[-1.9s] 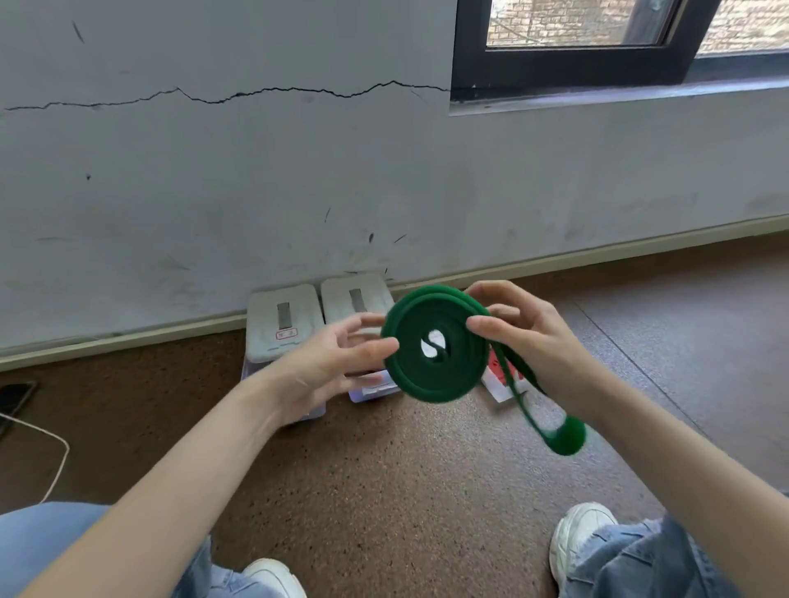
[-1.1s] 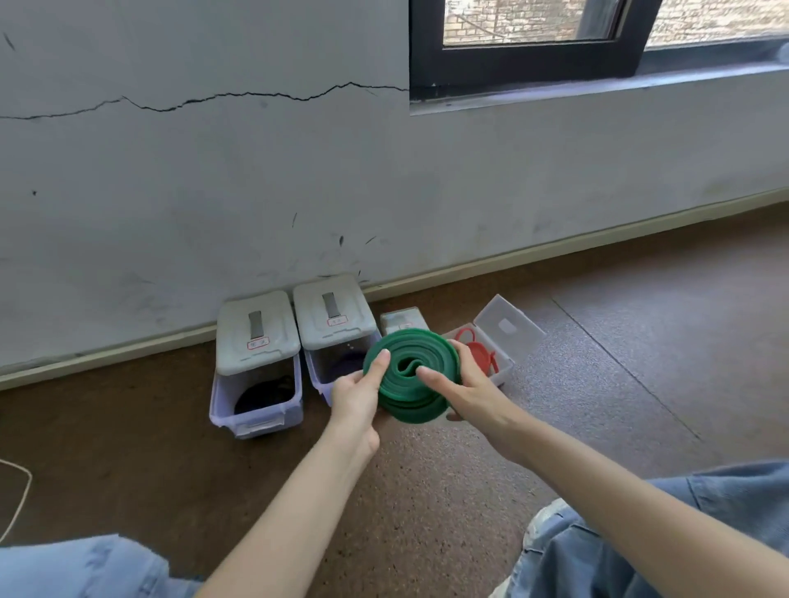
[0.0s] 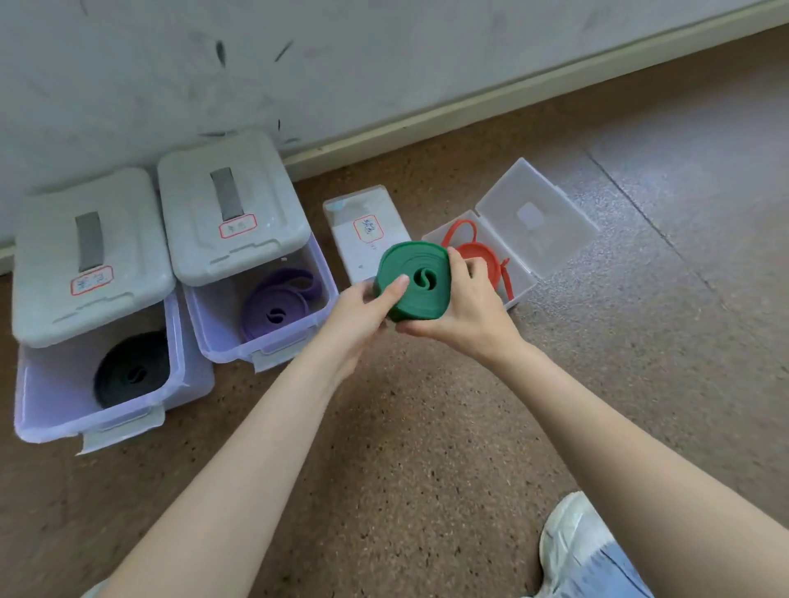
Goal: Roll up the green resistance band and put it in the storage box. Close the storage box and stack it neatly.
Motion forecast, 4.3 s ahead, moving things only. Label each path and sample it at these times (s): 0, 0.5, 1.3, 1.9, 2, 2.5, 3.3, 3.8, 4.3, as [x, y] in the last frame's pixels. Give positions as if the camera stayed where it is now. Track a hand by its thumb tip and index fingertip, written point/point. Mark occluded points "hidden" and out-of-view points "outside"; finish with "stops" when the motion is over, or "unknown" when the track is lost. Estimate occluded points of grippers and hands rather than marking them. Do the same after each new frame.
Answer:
green resistance band: [415, 281] [452, 282] [510, 243] [411, 327] [396, 340] [411, 375] [412, 384] [422, 386] hidden
small clear box with white patterned lid: [366, 231] [379, 228] [411, 266] [429, 353] [429, 354] [435, 370] [434, 364] [441, 365] [412, 375]
left hand: [402, 274]/[392, 281] [393, 249]/[360, 240] [431, 267]/[412, 244] [361, 360]/[354, 338] [361, 355]/[352, 351] [374, 393]/[375, 401] [400, 405]/[383, 397] [383, 382]/[378, 382] [362, 368]/[383, 380]
right hand: [393, 325]/[440, 250] [431, 315]/[465, 265] [483, 278]/[523, 222] [392, 342]/[415, 330] [376, 357]/[411, 330] [401, 404]/[438, 344] [431, 402]/[432, 352] [455, 363]/[444, 307] [417, 423]/[419, 387]

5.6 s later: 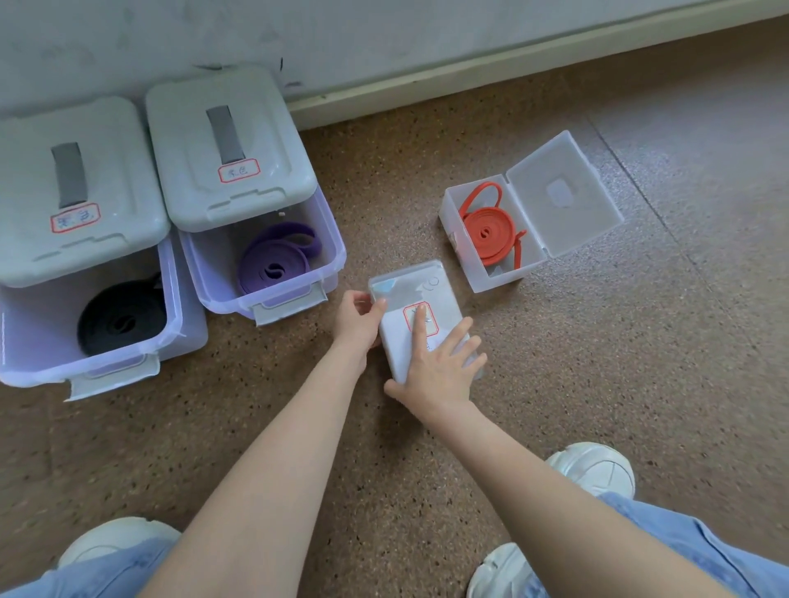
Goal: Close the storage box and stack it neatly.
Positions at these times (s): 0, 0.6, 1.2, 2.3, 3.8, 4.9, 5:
small clear box with white patterned lid: [417, 319] [417, 332] [388, 232] [398, 215] stops
gray-lidded storage box with purple band: [244, 192] [244, 192] [244, 192] [244, 192] [257, 203] [246, 239] [253, 238]
left hand: [381, 297]/[373, 294] [410, 381]/[397, 377] [391, 299]/[375, 254] [389, 245]/[377, 221] [174, 242]/[169, 234] [208, 282]/[191, 265] [221, 278]/[197, 253]
right hand: [382, 380]/[425, 302] [420, 393]/[426, 327] [412, 278]/[410, 245] [401, 262]/[399, 222] [325, 199]/[340, 176] [332, 250]/[332, 234] [330, 252]/[335, 235]

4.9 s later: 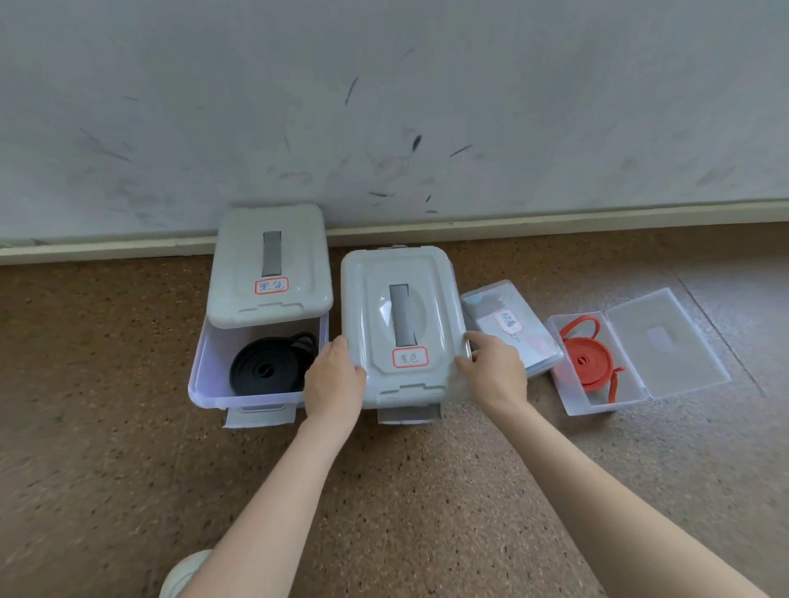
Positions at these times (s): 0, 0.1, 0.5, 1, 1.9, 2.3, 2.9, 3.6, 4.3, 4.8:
gray-lidded storage box with purple band: [403, 330] [406, 331] [401, 359] [401, 354] [407, 359] stops
gray-lidded storage box with black band: [264, 312] [264, 312] [264, 312] [264, 312] [264, 312] [272, 311] [271, 331] [267, 337] [278, 342] [281, 342]
left hand: [360, 356]/[349, 339] [368, 354]/[353, 330] [381, 398]/[364, 345] [386, 406]/[375, 356] [393, 320]/[377, 286] [248, 303]/[220, 283] [211, 370]/[193, 338] [206, 384]/[193, 347] [265, 336]/[251, 300] [263, 335]/[250, 299]
right hand: [461, 352]/[460, 338] [457, 352]/[460, 338] [430, 407]/[438, 346] [421, 440]/[400, 377] [379, 283]/[397, 274] [297, 310]/[313, 274] [275, 421]/[277, 352] [258, 392]/[259, 374] [268, 268]/[291, 253] [273, 269]/[286, 247]

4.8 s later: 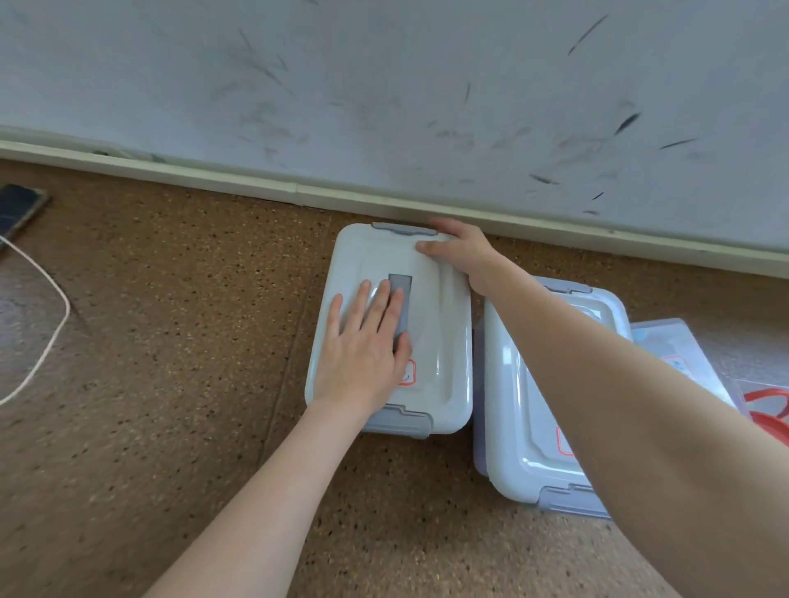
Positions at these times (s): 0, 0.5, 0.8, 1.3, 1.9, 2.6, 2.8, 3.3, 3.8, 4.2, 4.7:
small clear box with white patterned lid: [676, 356] [676, 356] [676, 356] [676, 356] [676, 356] [676, 356] [668, 382] [675, 378] [684, 374] outside [679, 109]
gray-lidded storage box with purple band: [551, 397] [551, 397] [551, 397] [551, 397] [555, 466] [515, 310] stops
gray-lidded storage box with black band: [393, 328] [395, 334] [391, 332] [517, 290] [591, 198] stops
left hand: [406, 327]/[394, 278] [412, 333]/[407, 284] [380, 321]/[355, 274] [475, 277]/[432, 188] [669, 543]/[518, 439] [551, 401]/[515, 349] [635, 418]/[604, 364] [642, 399]/[612, 388] [679, 418]/[647, 361] outside/[724, 72] [699, 348]/[681, 306]
right hand: [414, 246]/[427, 222] [439, 255]/[443, 232] [416, 353]/[463, 301] [631, 344]/[653, 274] [667, 522]/[645, 486] [657, 380]/[645, 365] [713, 425]/[743, 404] [674, 412]/[708, 384] [716, 417]/[732, 378] outside outside

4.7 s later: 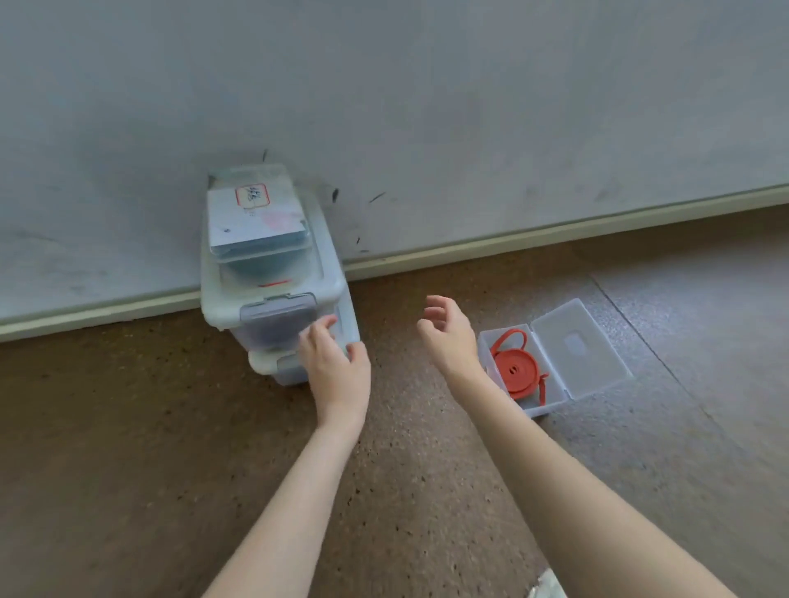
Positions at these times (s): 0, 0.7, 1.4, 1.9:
small clear box with red band: [523, 370] [517, 370] [498, 378] [315, 179]
left hand: [347, 339]/[333, 317] [501, 384]/[499, 375] [481, 367]/[475, 370] [287, 172]/[274, 157]
right hand: [423, 321]/[425, 299] [575, 352]/[599, 342] [520, 397]/[538, 374] [361, 189]/[366, 170]

